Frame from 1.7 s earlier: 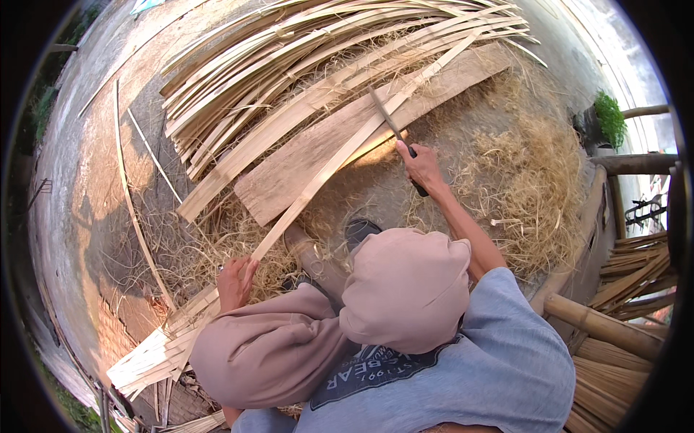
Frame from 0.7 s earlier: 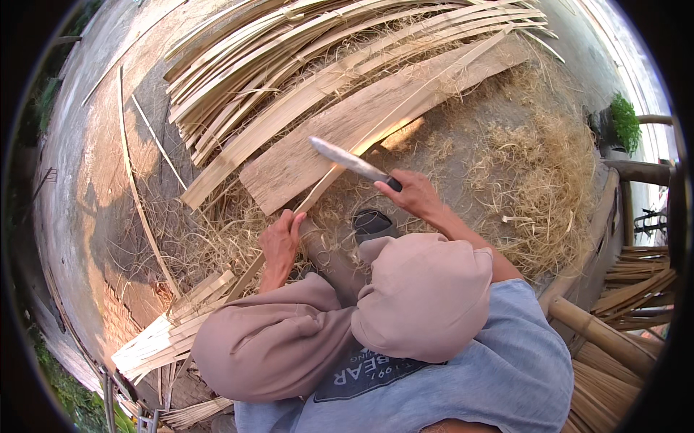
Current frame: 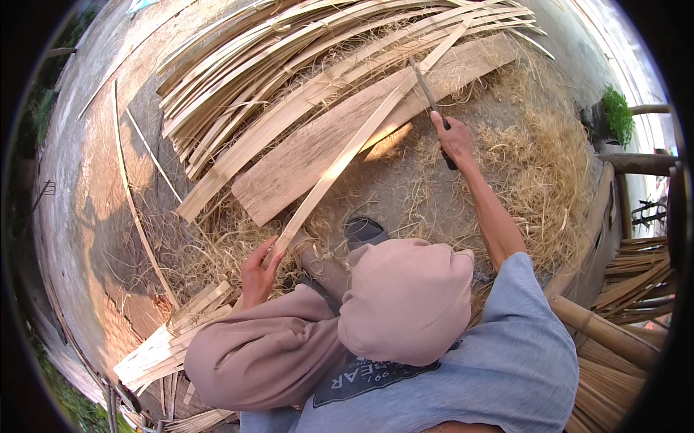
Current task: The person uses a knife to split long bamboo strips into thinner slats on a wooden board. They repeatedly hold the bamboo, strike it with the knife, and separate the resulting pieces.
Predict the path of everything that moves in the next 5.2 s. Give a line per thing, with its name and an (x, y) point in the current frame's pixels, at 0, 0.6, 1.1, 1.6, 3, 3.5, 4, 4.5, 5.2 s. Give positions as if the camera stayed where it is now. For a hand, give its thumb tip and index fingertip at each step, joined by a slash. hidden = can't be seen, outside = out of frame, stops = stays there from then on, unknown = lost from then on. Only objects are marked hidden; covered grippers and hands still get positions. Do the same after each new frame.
black-handled knife: (432, 106) (431, 100) (360, 151) (392, 120) (384, 143) (432, 112) (423, 104) (352, 169) (413, 112)
long thin bamboo strip: (327, 180) (330, 175) (325, 178) (325, 182) (318, 195) (315, 199) (306, 208) (309, 201) (299, 212)
left hand: (279, 251)/(274, 243) (294, 234)/(290, 226) (292, 233)/(290, 227) (271, 259)/(271, 252) (276, 247)/(281, 275) (253, 277)/(260, 303) (253, 285)/(254, 277) (293, 226)/(290, 216) (249, 282)/(244, 269)
right hand: (428, 118)/(438, 141) (429, 108)/(440, 129) (383, 170)/(403, 169) (403, 143)/(419, 157) (386, 167)/(402, 180) (414, 128)/(426, 150) (421, 109)/(435, 133) (363, 208)/(383, 206) (416, 121)/(431, 140)

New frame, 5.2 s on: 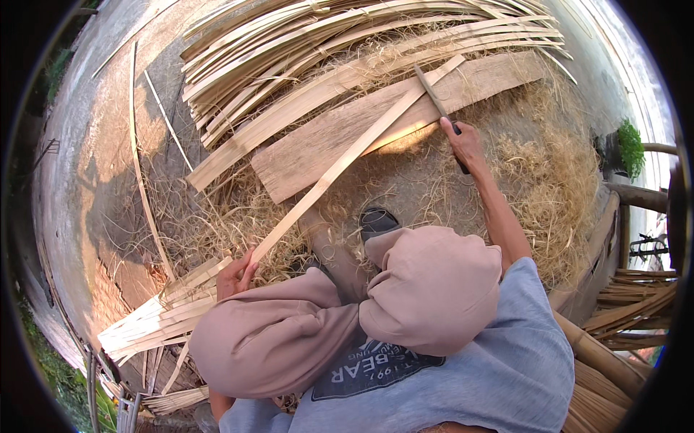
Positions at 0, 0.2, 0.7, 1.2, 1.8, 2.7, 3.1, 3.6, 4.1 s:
black-handled knife: (441, 111) (441, 113) (433, 115) (458, 112) (403, 123) (467, 110) (450, 132) (377, 166) (359, 185)
long thin bamboo strip: (314, 195) (312, 196) (313, 193) (291, 213) (312, 190) (299, 201) (311, 198) (316, 197) (319, 195)
left hand: (254, 261)/(250, 246) (264, 255)/(260, 257) (285, 231)/(275, 256) (262, 248)/(255, 271) (289, 220)/(279, 233) (258, 253)/(259, 266) (295, 225)/(289, 206) (307, 211)/(302, 197) (293, 225)/(290, 213)
right hand: (444, 121)/(455, 142) (440, 118)/(451, 142) (428, 134)/(441, 150) (448, 121)/(461, 141) (415, 146)/(430, 161) (467, 109)/(468, 133) (448, 136)/(436, 155) (404, 181)/(423, 180) (383, 204)/(402, 201)

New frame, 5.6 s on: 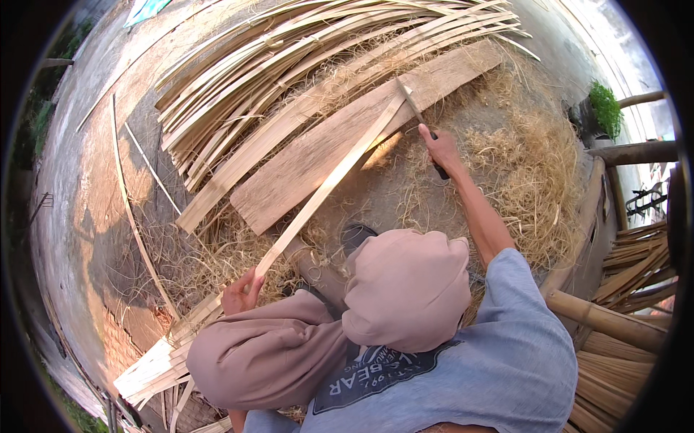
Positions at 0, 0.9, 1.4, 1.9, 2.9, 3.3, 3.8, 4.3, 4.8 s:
black-handled knife: (421, 122) (347, 163) (388, 116) (408, 115) (374, 147) (379, 134) (381, 127) (401, 121) (419, 113)
left hand: (262, 281)/(251, 270) (283, 258)/(277, 265) (267, 280)/(262, 287) (261, 293)/(257, 300) (302, 221)/(297, 214) (300, 220)/(294, 216) (294, 226)/(291, 221) (288, 226)/(292, 231) (285, 229)/(287, 237)
right hand: (420, 126)/(429, 151) (367, 178)/(390, 181) (394, 136)/(413, 145) (407, 118)/(425, 137) (383, 174)/(403, 183) (388, 160)/(405, 171) (394, 148)/(413, 159) (396, 132)/(411, 150) (405, 122)/(417, 145)

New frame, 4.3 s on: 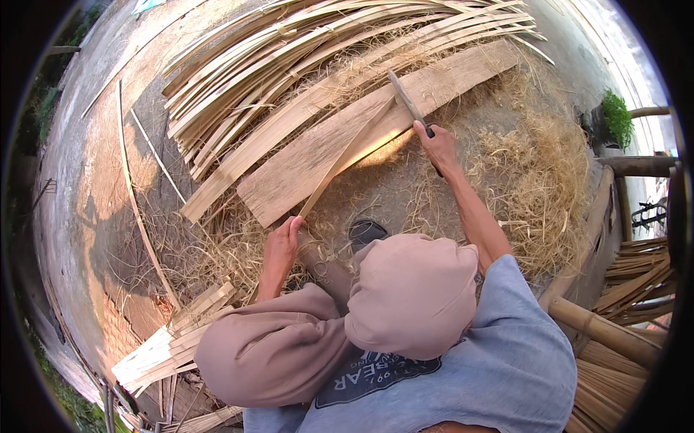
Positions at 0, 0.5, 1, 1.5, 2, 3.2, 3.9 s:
black-handled knife: (415, 117) (434, 109) (445, 110) (422, 121) (372, 155) (355, 147) (370, 145)
long thin bamboo strip: (296, 223) (295, 223) (300, 221) (295, 224) (294, 225) (286, 233) (281, 251)
left hand: (296, 218)/(299, 224) (292, 221)/(294, 229) (301, 221)/(299, 226) (292, 221)/(299, 242) (300, 222)/(291, 211) (285, 223)/(297, 231) (271, 232)/(273, 229)
right hand: (410, 127)/(424, 147) (420, 118)/(430, 142) (439, 116)/(450, 139) (414, 130)/(426, 149) (387, 177)/(403, 184) (372, 169)/(393, 179) (383, 166)/(404, 174)

